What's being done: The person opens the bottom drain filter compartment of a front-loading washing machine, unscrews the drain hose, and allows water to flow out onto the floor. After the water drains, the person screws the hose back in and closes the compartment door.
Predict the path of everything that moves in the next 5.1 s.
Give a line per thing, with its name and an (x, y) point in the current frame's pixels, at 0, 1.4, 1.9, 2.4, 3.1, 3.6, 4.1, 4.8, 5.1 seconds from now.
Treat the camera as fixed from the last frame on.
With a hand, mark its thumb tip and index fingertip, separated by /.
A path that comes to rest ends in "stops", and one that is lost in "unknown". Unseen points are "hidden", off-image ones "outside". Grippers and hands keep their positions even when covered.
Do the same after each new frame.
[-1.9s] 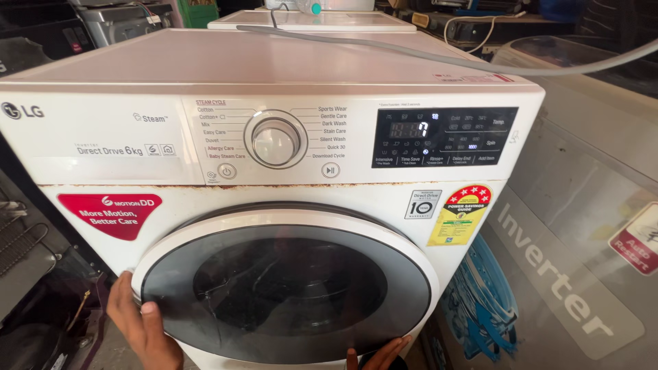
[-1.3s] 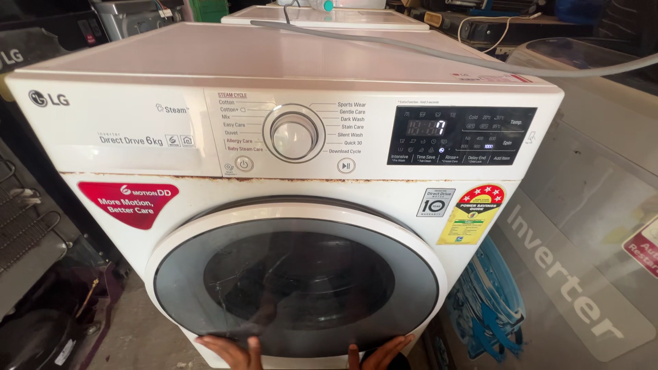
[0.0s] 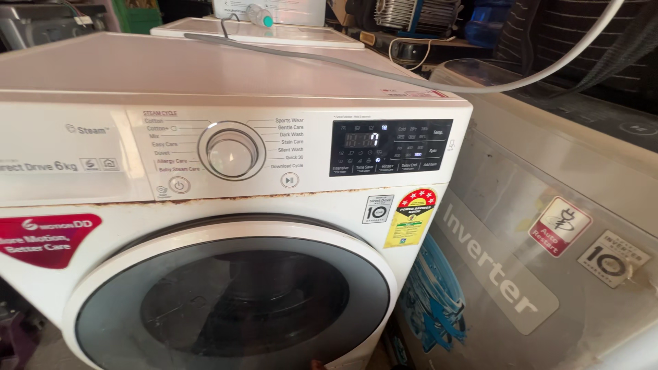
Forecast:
right hand: (324, 356)/(358, 335) (365, 302)/(398, 284) (360, 306)/(397, 287) (368, 284)/(396, 264) (450, 97)/(446, 78) unknown

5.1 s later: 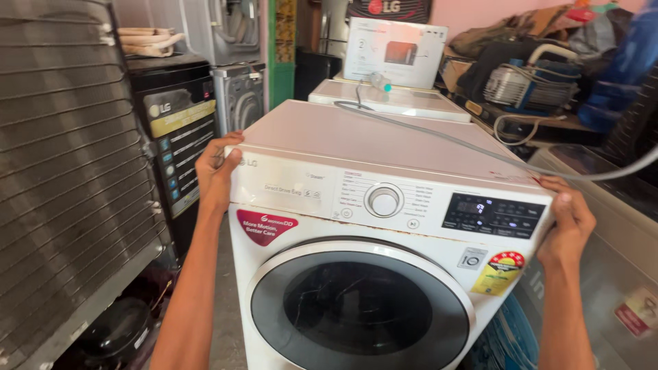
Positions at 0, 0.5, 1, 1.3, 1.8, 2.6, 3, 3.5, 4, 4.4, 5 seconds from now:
left hand: (241, 153)/(240, 144) (240, 152)/(240, 145) (239, 152)/(241, 145) (250, 153)/(250, 145) (292, 170)/(284, 152) (358, 181)/(353, 165) (360, 182)/(354, 165) (339, 245)/(325, 173) (332, 236)/(322, 175) (307, 249)/(294, 217) (304, 297)/(273, 260)
right hand: (563, 192)/(546, 189) (562, 193)/(545, 190) (554, 198)/(548, 188) (542, 197)/(548, 189) (506, 205)/(539, 187) (422, 192)/(438, 175) (421, 193)/(438, 176) (421, 254)/(464, 198) (427, 250)/(476, 203) (449, 283)/(480, 264) (443, 316)/(476, 309)

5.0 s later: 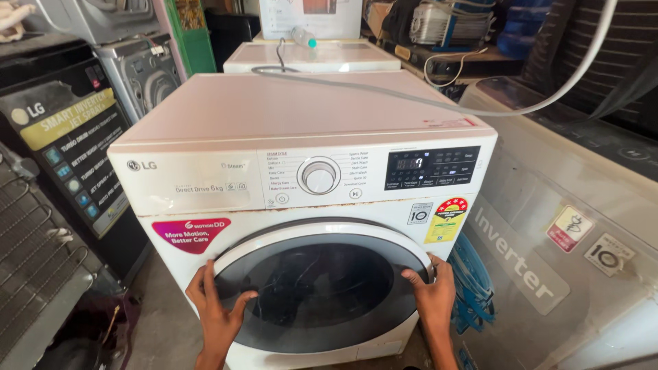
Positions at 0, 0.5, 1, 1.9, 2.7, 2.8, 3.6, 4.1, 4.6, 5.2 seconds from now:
small white drain filter door: (378, 349) (378, 349) (378, 349) (378, 349) (376, 351) (375, 349) (374, 351) (379, 362) outside outside
left hand: (256, 293)/(210, 263) (249, 299)/(199, 273) (270, 325)/(209, 304) (296, 353)/(249, 340) (299, 349)/(249, 341) (299, 350)/(249, 342) (298, 351)/(249, 342) (295, 347)/(247, 339) (293, 347)/(244, 339) (292, 350)/(284, 339)
right hand: (401, 271)/(430, 256) (404, 287)/(433, 271) (399, 295)/(429, 288) (377, 343)/(379, 346) (386, 341)/(386, 342) (383, 343)/(383, 343) (379, 343)/(379, 344) (381, 357)/(380, 360) outside outside

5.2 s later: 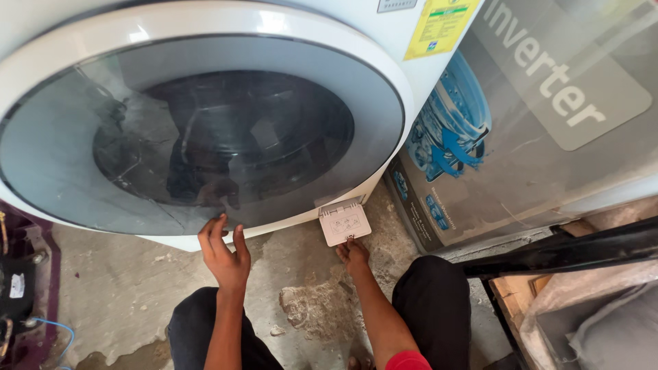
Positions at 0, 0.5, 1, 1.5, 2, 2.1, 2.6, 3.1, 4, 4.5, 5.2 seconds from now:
left hand: (238, 225)/(223, 216) (239, 223)/(223, 217) (237, 223)/(219, 216) (237, 222)/(219, 216) (240, 221)/(220, 216) (239, 222)/(219, 216) (229, 227)/(218, 222) (296, 253)/(296, 240) (278, 246)/(272, 235) (256, 256)/(243, 252) (253, 262)/(241, 254)
right hand: (348, 230)/(346, 229) (347, 232)/(347, 231) (348, 231)/(349, 229) (353, 225)/(351, 221) (351, 226)/(351, 223) (351, 226)/(350, 225) (352, 226)/(352, 226) (356, 215)/(361, 213) (354, 211)/(354, 195) (357, 211)/(356, 186) (363, 209)/(357, 185)

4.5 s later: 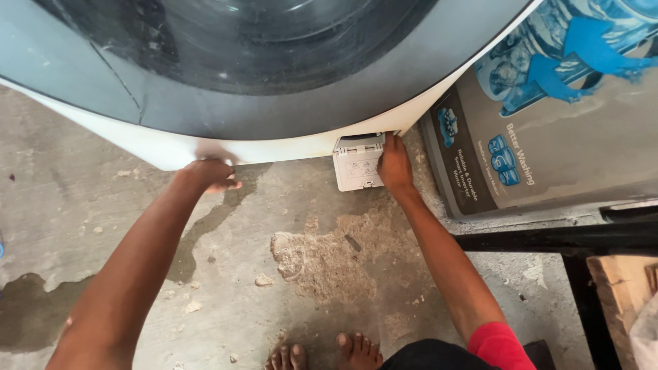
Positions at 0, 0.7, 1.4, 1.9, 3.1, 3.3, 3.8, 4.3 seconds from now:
thin black drain hose: (362, 136) (362, 135) (361, 136) (362, 137) (351, 164) (352, 163) (363, 147) (345, 143)
left hand: (249, 188)/(232, 181) (244, 194)/(230, 183) (239, 197)/(224, 189) (241, 196)/(227, 187) stops
right hand: (383, 152)/(388, 119) (389, 152)/(388, 121) (386, 136)/(386, 125) (385, 152)/(389, 145) (354, 182)/(354, 191) (355, 183)/(355, 193) (371, 150)/(388, 131) (349, 131)/(350, 127)

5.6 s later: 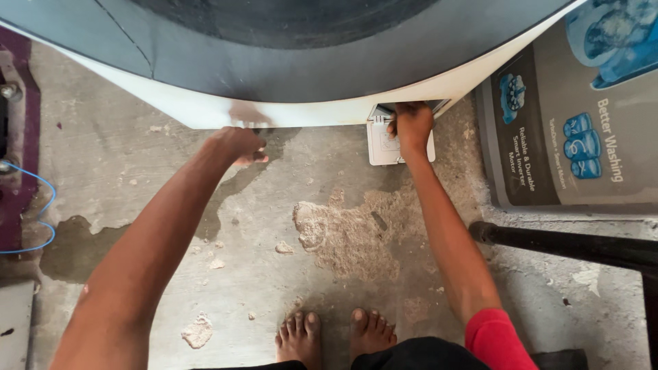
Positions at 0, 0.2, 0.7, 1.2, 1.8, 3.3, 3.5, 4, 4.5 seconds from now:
right hand: (398, 92)/(393, 108) (404, 87)/(390, 95) (403, 78)/(404, 74) (394, 80)/(391, 86) (409, 91)/(393, 102) (405, 80)/(398, 88) (400, 82)/(399, 90) (399, 85)/(398, 91) (396, 87)/(398, 90)

